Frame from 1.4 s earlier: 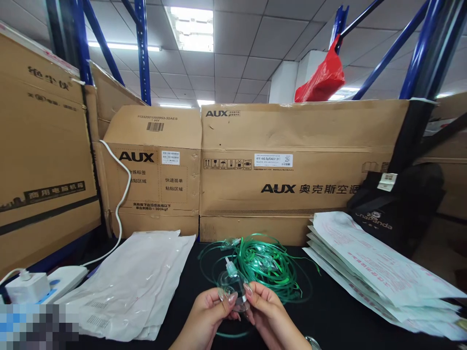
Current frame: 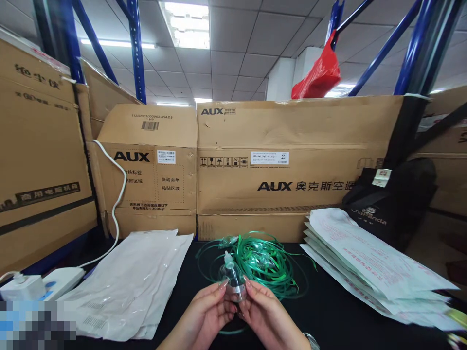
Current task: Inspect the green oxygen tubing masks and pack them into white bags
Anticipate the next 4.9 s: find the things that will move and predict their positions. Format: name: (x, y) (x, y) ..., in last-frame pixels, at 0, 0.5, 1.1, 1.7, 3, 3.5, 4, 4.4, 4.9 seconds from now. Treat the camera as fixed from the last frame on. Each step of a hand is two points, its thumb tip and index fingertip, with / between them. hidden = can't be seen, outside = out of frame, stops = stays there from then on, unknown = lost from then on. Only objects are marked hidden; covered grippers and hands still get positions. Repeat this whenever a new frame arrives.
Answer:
clear oxygen mask: (233, 279) (229, 282) (229, 282) (233, 281) (220, 291) (210, 288) (214, 291) (214, 294) (217, 299)
green elastic strap: hidden hidden hidden hidden hidden hidden hidden (277, 270) (284, 261)
left hand: (227, 286)/(237, 284) (234, 295)/(238, 289) (235, 296)/(238, 290) (225, 282)/(237, 288) (224, 282)/(225, 283) (213, 276)/(215, 268) (216, 277)/(217, 271) (218, 277)/(218, 272) (218, 276)/(220, 266)
right hand: (245, 283)/(240, 287) (243, 285)/(238, 300) (243, 286)/(238, 302) (245, 285)/(240, 287) (232, 293)/(230, 314) (282, 273)/(274, 271) (275, 273)/(267, 268) (272, 266)/(274, 268) (290, 243)/(289, 244)

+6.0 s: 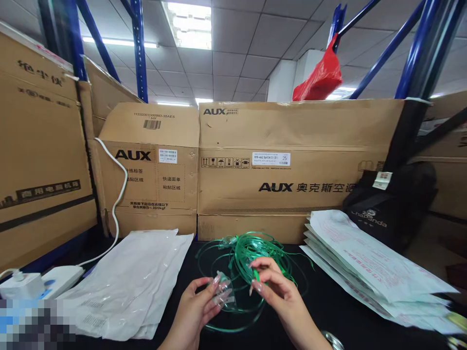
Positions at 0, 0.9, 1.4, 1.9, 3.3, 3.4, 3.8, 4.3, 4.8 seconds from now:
clear oxygen mask: (223, 293) (227, 301) (232, 304) (233, 311) (234, 305) stops
green elastic strap: (257, 277) (252, 304) (253, 310) (255, 315) (248, 309) (248, 309) (251, 304) (252, 305) (250, 310)
left hand: (218, 278)/(211, 279) (222, 280)/(224, 274) (223, 282)/(229, 275) (231, 291)/(229, 275) (236, 299)/(236, 287) (237, 300)/(236, 285) (235, 298)/(234, 282) (236, 299)/(233, 284) (235, 300)/(235, 288)
right hand: (254, 284)/(256, 291) (247, 281)/(241, 291) (244, 285)/(247, 294) (243, 291)/(237, 285) (240, 299)/(242, 307) (240, 297)/(242, 305) (240, 298)/(244, 307) (240, 299)/(245, 310) (235, 298)/(245, 304)

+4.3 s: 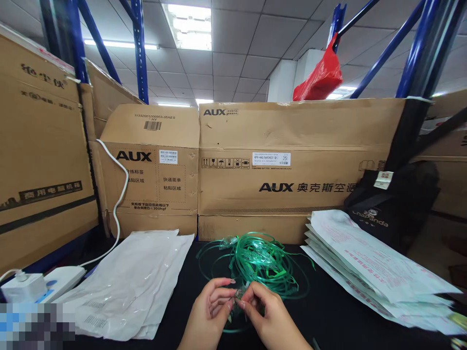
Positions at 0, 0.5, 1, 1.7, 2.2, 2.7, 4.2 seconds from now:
green elastic strap: (252, 305) (250, 309) (251, 311) (250, 311) (252, 306) (249, 311) (243, 318)
left hand: (236, 299)/(233, 284) (236, 300)/(235, 288) (234, 300)/(236, 288) (236, 299)/(233, 285) (232, 289)/(234, 288) (234, 293)/(233, 298) (236, 294)/(237, 309)
right hand: (240, 299)/(245, 310) (236, 298)/(245, 304) (237, 299)/(246, 305) (237, 296)/(244, 304) (240, 298)/(236, 304) (241, 307)/(237, 303) (243, 302)/(238, 309)

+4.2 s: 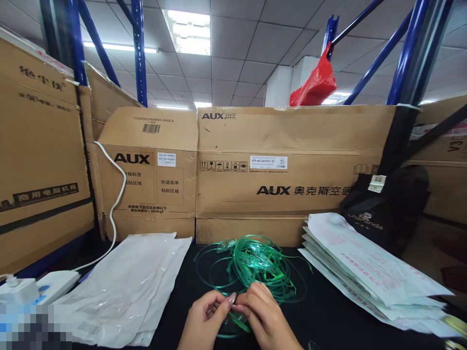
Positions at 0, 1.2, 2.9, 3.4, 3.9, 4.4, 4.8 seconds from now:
clear oxygen mask: (232, 317) (198, 281) (187, 271) (227, 304) (229, 321) (234, 325) (231, 333)
green elastic strap: (240, 322) (228, 276) (238, 278) (231, 324) (232, 334) (228, 329) (233, 342)
left hand: (233, 298)/(234, 313) (193, 266)/(196, 274) (180, 261)/(180, 264) (219, 282)/(218, 294) (228, 292)/(223, 307) (222, 279)/(219, 294) (247, 344)/(227, 319)
right hand: (240, 306)/(235, 313) (265, 264)/(263, 255) (300, 246)/(305, 245) (243, 293)/(234, 282) (232, 311)/(239, 318) (233, 316)/(243, 321) (234, 315)/(234, 304)

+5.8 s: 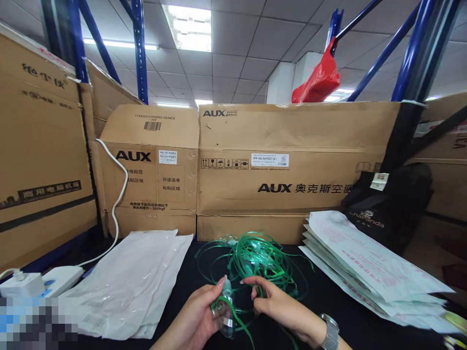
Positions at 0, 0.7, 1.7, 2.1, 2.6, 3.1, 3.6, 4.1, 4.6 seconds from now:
clear oxygen mask: (225, 309) (216, 304) (227, 308) (226, 309) (226, 310) (224, 309) (224, 303) (226, 304) (227, 306)
green elastic strap: (246, 331) (236, 329) (221, 339) (218, 340) (268, 325) (266, 328) (263, 327) (261, 331) (263, 335)
left hand: (225, 280)/(225, 290) (218, 274)/(219, 272) (223, 287)/(226, 285) (226, 285)/(225, 291) (228, 285)/(226, 282) (227, 285)/(224, 285) (238, 302)/(232, 286) (245, 316)/(234, 289) (249, 323)/(236, 291)
right hand: (258, 309)/(243, 285) (250, 295)/(242, 296) (255, 296)/(239, 283) (245, 285)/(243, 294) (248, 287)/(246, 282) (244, 288)/(247, 276) (241, 297)/(247, 282) (244, 302)/(244, 284) (244, 303)/(244, 286)

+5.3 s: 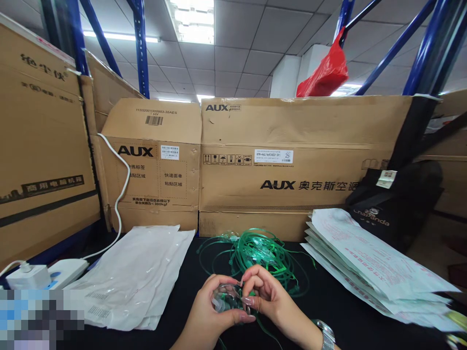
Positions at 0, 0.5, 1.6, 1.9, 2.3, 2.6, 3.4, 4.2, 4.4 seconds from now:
clear oxygen mask: (228, 300) (227, 299) (228, 299) (227, 299) (228, 300) (228, 302) (234, 306) (232, 310) (233, 313)
green elastic strap: (264, 330) (264, 330) (263, 329) (264, 328) (261, 328) (261, 328) (255, 328) (251, 317) (253, 314)
left hand: (250, 317)/(238, 287) (249, 315)/(237, 285) (250, 314)/(237, 286) (247, 311)/(228, 268) (247, 313)/(228, 268) (249, 314)/(226, 265) (252, 323)/(236, 277) (241, 323)/(242, 283) (242, 322)/(238, 274)
right hand: (245, 299)/(246, 282) (247, 295)/(246, 277) (245, 291)/(245, 276) (242, 290)/(243, 281) (242, 292)/(241, 295) (243, 293)/(241, 293) (244, 289)/(246, 296) (239, 289)/(245, 296) (249, 275)/(254, 285)

